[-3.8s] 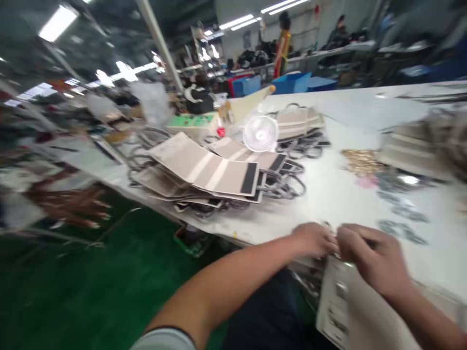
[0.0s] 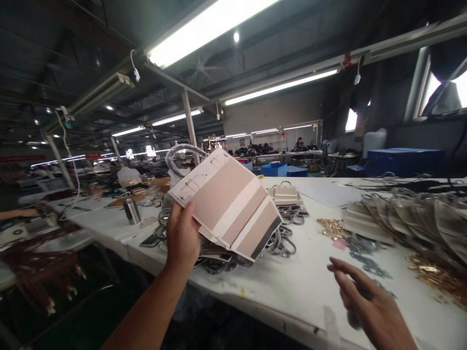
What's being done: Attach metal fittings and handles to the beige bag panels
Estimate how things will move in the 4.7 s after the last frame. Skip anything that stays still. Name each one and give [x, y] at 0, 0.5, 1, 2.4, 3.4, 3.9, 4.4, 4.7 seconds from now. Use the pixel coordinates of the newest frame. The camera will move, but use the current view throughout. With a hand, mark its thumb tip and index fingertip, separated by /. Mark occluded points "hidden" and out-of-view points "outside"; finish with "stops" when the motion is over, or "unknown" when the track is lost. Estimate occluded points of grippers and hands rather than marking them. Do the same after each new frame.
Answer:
beige and brown bag panel with handles: [228, 204] [255, 334] outside [292, 339] [292, 336] [292, 338] stops
tape-wrapped hand tool: [353, 316] outside hidden hidden hidden [444, 319] [372, 332] [371, 336]
small silver backing plate: hidden hidden hidden hidden hidden [388, 281] [359, 341] [359, 345]
left hand: [193, 202]/[190, 194] [261, 274]/[256, 270] [331, 312]/[336, 304] [336, 321]/[339, 302] [337, 323]/[335, 300] [343, 329]/[337, 302] stops
right hand: [336, 272]/[333, 265] [336, 331]/[309, 302] outside [355, 321]/[346, 303] [386, 280]/[385, 278] [385, 278]/[391, 282] [360, 340]/[359, 343] [362, 341]/[359, 344]

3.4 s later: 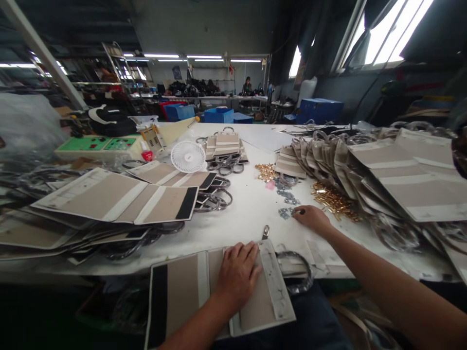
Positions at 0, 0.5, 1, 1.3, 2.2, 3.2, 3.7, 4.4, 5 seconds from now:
beige and brown bag panel with handles: [217, 294] [217, 294] [219, 295] [218, 296] [217, 288] hidden hidden [209, 283] [212, 288]
tape-wrapped hand tool: hidden [324, 233] [282, 264] [281, 268] [289, 212] [294, 192] [291, 199] [321, 221] [326, 232]
small silver backing plate: hidden [297, 215] [271, 275] stops
right hand: [296, 214]/[294, 212] [296, 214]/[299, 215] [273, 275]/[272, 276] [274, 274]/[272, 276] [284, 214]/[283, 212] [289, 193]/[287, 190] [289, 203]/[287, 202] [296, 207]/[293, 205] [298, 217]/[294, 214]

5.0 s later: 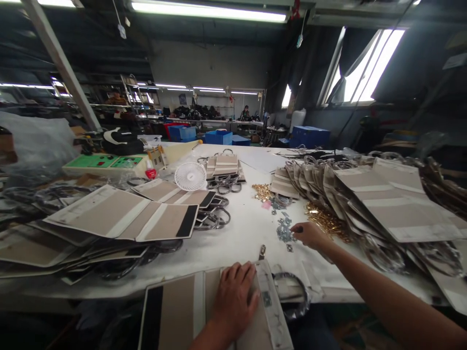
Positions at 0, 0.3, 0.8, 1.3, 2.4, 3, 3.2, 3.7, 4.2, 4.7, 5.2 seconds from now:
beige and brown bag panel with handles: [210, 311] [211, 301] [214, 311] [213, 322] [214, 320] [217, 317] [218, 316] [225, 322] [224, 324] [224, 326] [225, 328]
tape-wrapped hand tool: [321, 252] [285, 218] [284, 217] [264, 261] [267, 262] [273, 257] [274, 258] [271, 256] [256, 255] [258, 260] [265, 257]
small silver backing plate: hidden hidden [279, 220] [257, 271] [263, 273] [265, 269] stops
left hand: [252, 292]/[256, 268] [252, 292]/[255, 267] [258, 291]/[257, 267] [259, 296]/[257, 269] [259, 279]/[260, 267] [261, 275]/[262, 273] [261, 274]/[262, 273] [259, 267]/[253, 266] unknown
right hand: [294, 236]/[290, 234] [284, 223]/[280, 219] [282, 223]/[279, 223] [265, 269]/[258, 273] [265, 270]/[261, 271] [281, 225]/[284, 240] [283, 231]/[284, 246] [259, 243]/[266, 260] [242, 252]/[257, 268] [255, 244]/[266, 266] [266, 239]/[275, 257]

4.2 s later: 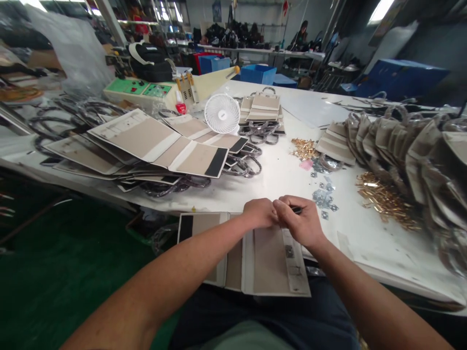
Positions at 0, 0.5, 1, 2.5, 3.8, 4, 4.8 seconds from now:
beige and brown bag panel with handles: [240, 253] [240, 254] [241, 256] [240, 243] stops
tape-wrapped hand tool: [292, 210] [293, 216] [302, 215] [308, 254] [303, 235] [302, 236] [316, 239]
right hand: [275, 203]/[288, 223] [294, 199]/[301, 224] [309, 196]/[316, 219] [299, 253]/[293, 244] [297, 243]/[299, 248] [297, 241]/[297, 246] [340, 212]/[342, 230]

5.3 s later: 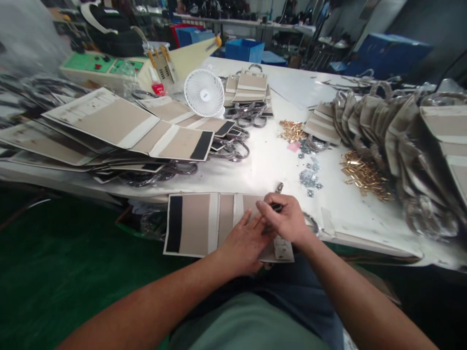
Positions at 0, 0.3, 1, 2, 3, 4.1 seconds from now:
beige and brown bag panel with handles: [226, 226] [226, 229] [226, 227] outside [363, 252] [260, 276]
tape-wrapped hand tool: [276, 208] [271, 206] [289, 219] hidden outside [402, 261]
left hand: [263, 260]/[279, 230] [265, 263]/[278, 232] [266, 265]/[279, 232] [253, 295]/[271, 228] [277, 135]/[283, 124] [195, 213]/[231, 200]
right hand: [261, 203]/[274, 217] [255, 198]/[270, 216] [289, 204]/[295, 226] unknown

